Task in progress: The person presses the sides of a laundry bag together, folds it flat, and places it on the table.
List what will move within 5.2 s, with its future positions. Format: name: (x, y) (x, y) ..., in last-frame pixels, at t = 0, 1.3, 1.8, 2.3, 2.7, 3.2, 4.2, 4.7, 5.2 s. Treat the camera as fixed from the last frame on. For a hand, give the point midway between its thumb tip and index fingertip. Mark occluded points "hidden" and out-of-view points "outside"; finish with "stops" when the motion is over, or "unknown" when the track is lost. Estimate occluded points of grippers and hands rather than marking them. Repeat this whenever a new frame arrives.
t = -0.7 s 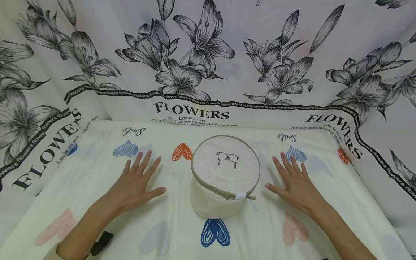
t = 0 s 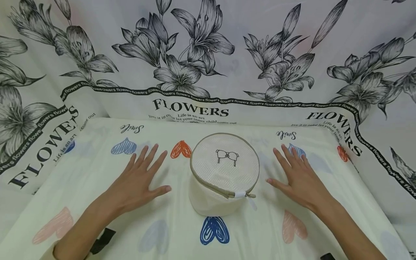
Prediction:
round white mesh laundry bag: (224, 172) (224, 172) (224, 171) (221, 173) (220, 174) (218, 176) (216, 179) (216, 181) (215, 182)
left hand: (163, 170) (192, 161) (198, 159) (194, 160) (192, 162) (192, 166) (192, 168) (193, 171) (195, 172)
right hand: (268, 165) (256, 159) (251, 162) (247, 163) (243, 164) (240, 165) (237, 167) stops

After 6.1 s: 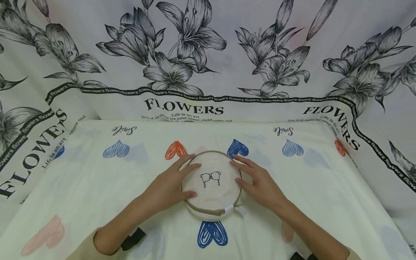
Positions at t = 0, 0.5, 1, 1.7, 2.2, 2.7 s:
left hand: (194, 181) (201, 191) (204, 193) stops
right hand: (227, 172) (218, 183) (214, 192) stops

